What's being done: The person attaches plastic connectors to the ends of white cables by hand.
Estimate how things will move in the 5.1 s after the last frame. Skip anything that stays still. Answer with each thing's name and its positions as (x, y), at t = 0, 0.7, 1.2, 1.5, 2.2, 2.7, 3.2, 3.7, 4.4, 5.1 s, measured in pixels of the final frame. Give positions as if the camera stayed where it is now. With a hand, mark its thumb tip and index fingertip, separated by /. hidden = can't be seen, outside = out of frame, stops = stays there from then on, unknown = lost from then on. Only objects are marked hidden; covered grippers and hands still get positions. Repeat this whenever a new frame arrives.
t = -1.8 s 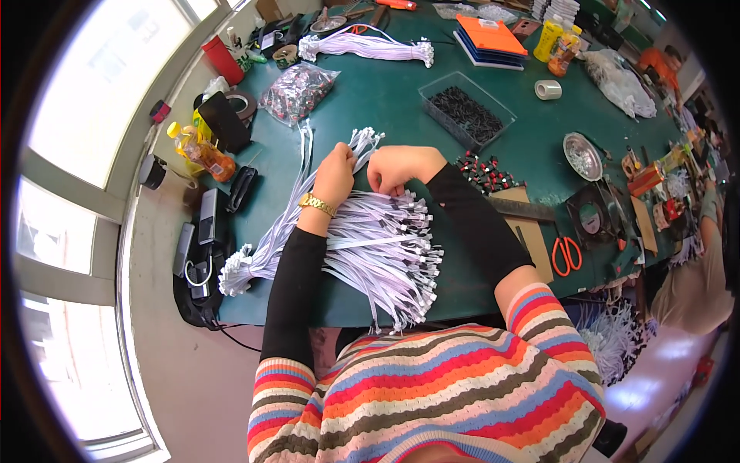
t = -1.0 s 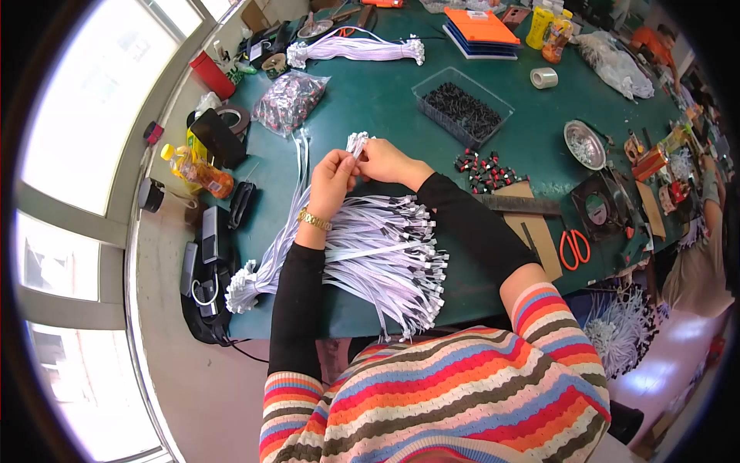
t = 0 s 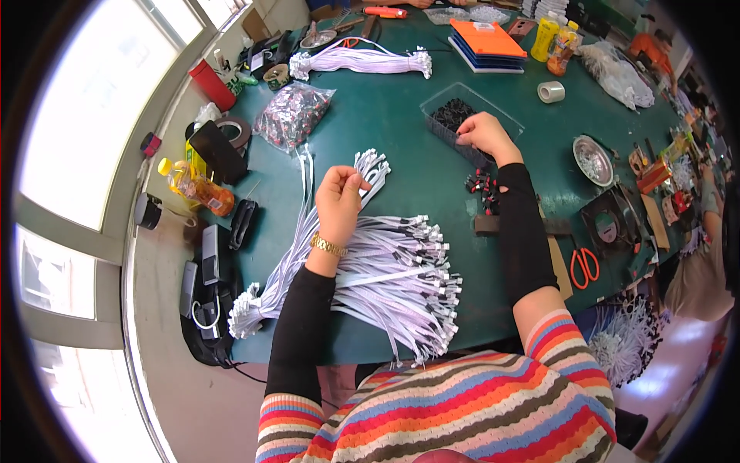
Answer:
small black plastic connector: hidden (421, 108) (351, 159) (349, 175) (378, 206) (378, 206) (374, 203) (365, 154) (351, 165) (355, 167)
left hand: (356, 175)/(358, 177) (351, 174)/(352, 176) (350, 175)/(351, 177) (343, 173)/(346, 175) (350, 177)/(350, 179) (353, 171)/(354, 170) (343, 167)/(345, 171) (350, 174)/(352, 176) stops
right hand: (459, 140)/(460, 135) (427, 113)/(431, 113) (354, 156)/(356, 154) (353, 173)/(355, 170) (423, 117)/(424, 107) (458, 125)/(462, 122) (386, 206)/(381, 202) (366, 150)/(368, 151) (354, 157)/(357, 156) (357, 158)/(361, 159)

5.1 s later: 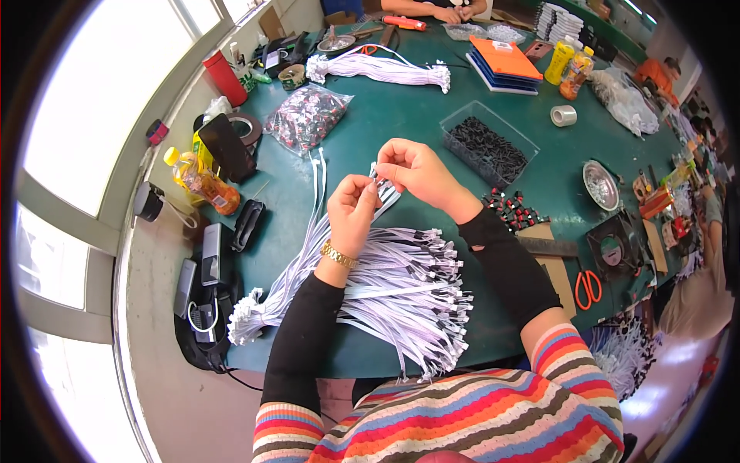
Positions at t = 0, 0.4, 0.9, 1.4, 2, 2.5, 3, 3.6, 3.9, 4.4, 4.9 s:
white flat cable: (313, 245) (315, 243) (315, 244) (315, 244) (316, 243) (313, 242) (315, 240) (318, 243) (317, 241) (336, 261) hidden
small black plastic connector: (377, 176) (383, 182) (383, 182) (385, 193) (388, 192) (380, 186) (378, 185) hidden hidden hidden hidden
left hand: (373, 185)/(374, 188) (379, 186)/(369, 173) (389, 193)/(383, 199) (393, 198)/(393, 203) (392, 199)/(392, 206) (386, 193)/(385, 202) (391, 191)/(387, 185) (403, 197)/(403, 197) (397, 189)/(398, 201) (391, 205)/(386, 202) (366, 191)/(362, 190)
right hand: (378, 168)/(382, 169) (383, 175)/(382, 174) (387, 177)/(383, 176) (389, 191)/(384, 189) (395, 191)/(393, 187) (389, 185)/(386, 178) (387, 184)/(384, 179) (409, 191)/(405, 190) (414, 182)/(410, 182) (424, 223)/(420, 215) (412, 249)/(409, 246)

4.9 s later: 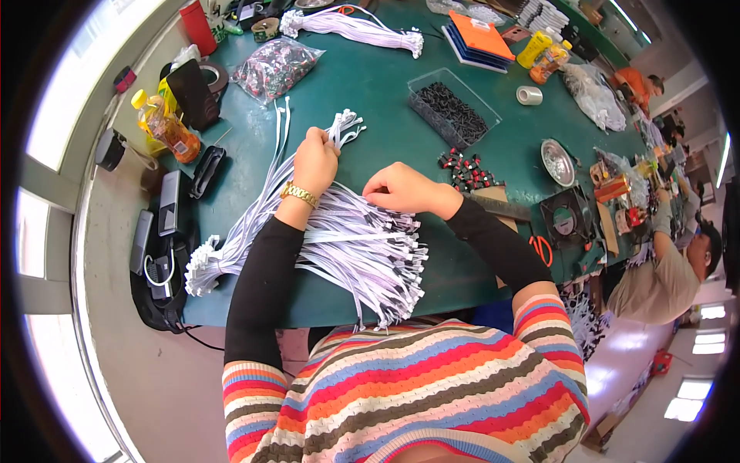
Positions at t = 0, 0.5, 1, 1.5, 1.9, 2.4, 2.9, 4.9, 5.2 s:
small black plastic connector: hidden hidden hidden (388, 97) (357, 124) (369, 129) (358, 125) (362, 122) (351, 131)
left hand: (329, 142)/(325, 141) (344, 135)/(348, 132) (339, 128)/(344, 125) (347, 135)/(348, 139) stops
right hand: (372, 199)/(368, 196) (445, 114)/(444, 109) (445, 121)/(445, 116) (394, 101)/(392, 96) (366, 126)/(363, 120) (374, 131)/(372, 125) (366, 126)/(366, 119) (367, 124)/(369, 119) (359, 134)/(358, 126)

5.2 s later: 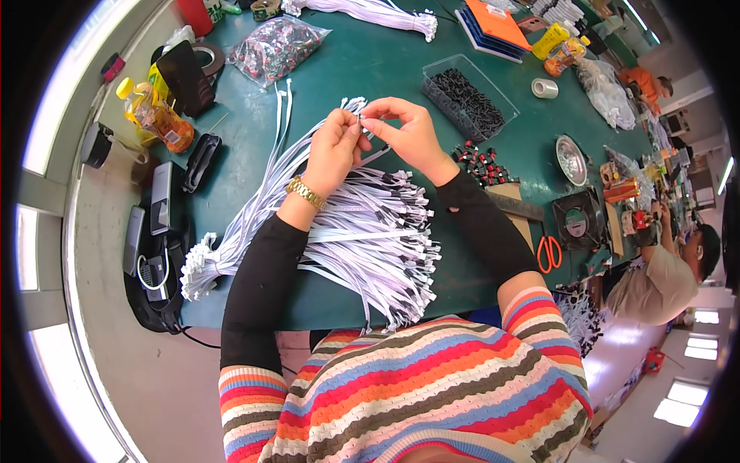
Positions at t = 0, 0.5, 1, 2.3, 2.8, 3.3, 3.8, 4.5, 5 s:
small black plastic connector: (360, 118) (363, 125) hidden hidden hidden (376, 117) (369, 109) (368, 119) (365, 125)
left hand: (358, 126)/(359, 130) (360, 129)/(357, 130) (369, 134)/(363, 136) (344, 111)/(343, 116) (345, 115)/(349, 118) (355, 123)/(356, 123) (363, 127)/(363, 126) (365, 130)/(365, 129) (371, 135)/(362, 118)
right hand: (368, 121)/(367, 112) (370, 122)/(371, 118) (376, 126)/(375, 112) (356, 161)/(349, 160) (355, 165)/(355, 164) (381, 117)/(379, 112) (378, 108)/(374, 103) (375, 114)/(372, 113) (373, 126)/(368, 122)

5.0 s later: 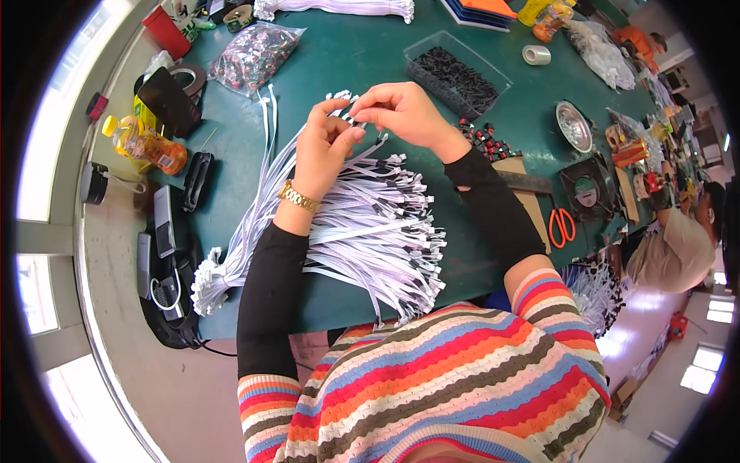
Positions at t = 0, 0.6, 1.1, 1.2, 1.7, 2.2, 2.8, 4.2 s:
left hand: (358, 128)/(347, 112) (364, 138)/(344, 143) (365, 143)/(347, 150) (364, 144)/(349, 153) (359, 141)/(353, 137) (347, 128)/(342, 126) (336, 114)/(337, 115) (334, 116)/(334, 125)
right hand: (359, 118)/(353, 116) (359, 129)/(352, 125) (372, 123)/(360, 114) (373, 112)/(361, 100) (370, 120)/(364, 113) (383, 96)/(378, 86) (447, 81)/(448, 75) (372, 104)/(363, 103)

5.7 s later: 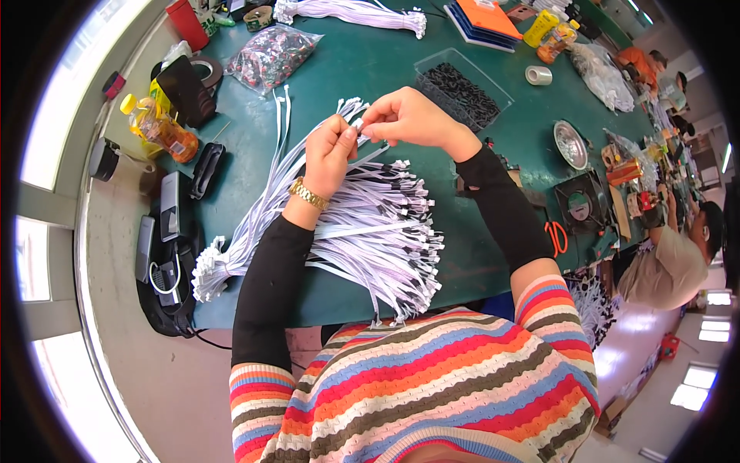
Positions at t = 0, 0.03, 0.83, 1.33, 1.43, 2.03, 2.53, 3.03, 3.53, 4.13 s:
small black plastic connector: hidden hidden hidden (369, 96) (352, 98) (337, 112) (342, 118) (357, 114) (357, 125) (357, 131)
left hand: (351, 127)/(347, 144) (352, 127)/(347, 144) (339, 113)/(341, 125) (335, 112)/(337, 124) (332, 110)/(335, 123) (330, 107)/(335, 121) (337, 114)/(338, 131) (354, 119)/(356, 128) (351, 121)/(349, 132) (352, 127)/(351, 132)
right hand: (368, 132)/(364, 128) (368, 134)/(364, 130) (455, 106)/(457, 96) (380, 95)/(378, 90) (360, 100)/(356, 95) (347, 113)/(346, 107) (347, 118)/(347, 113) (361, 108)/(361, 105) (364, 124)/(357, 118) (364, 123)/(352, 117)

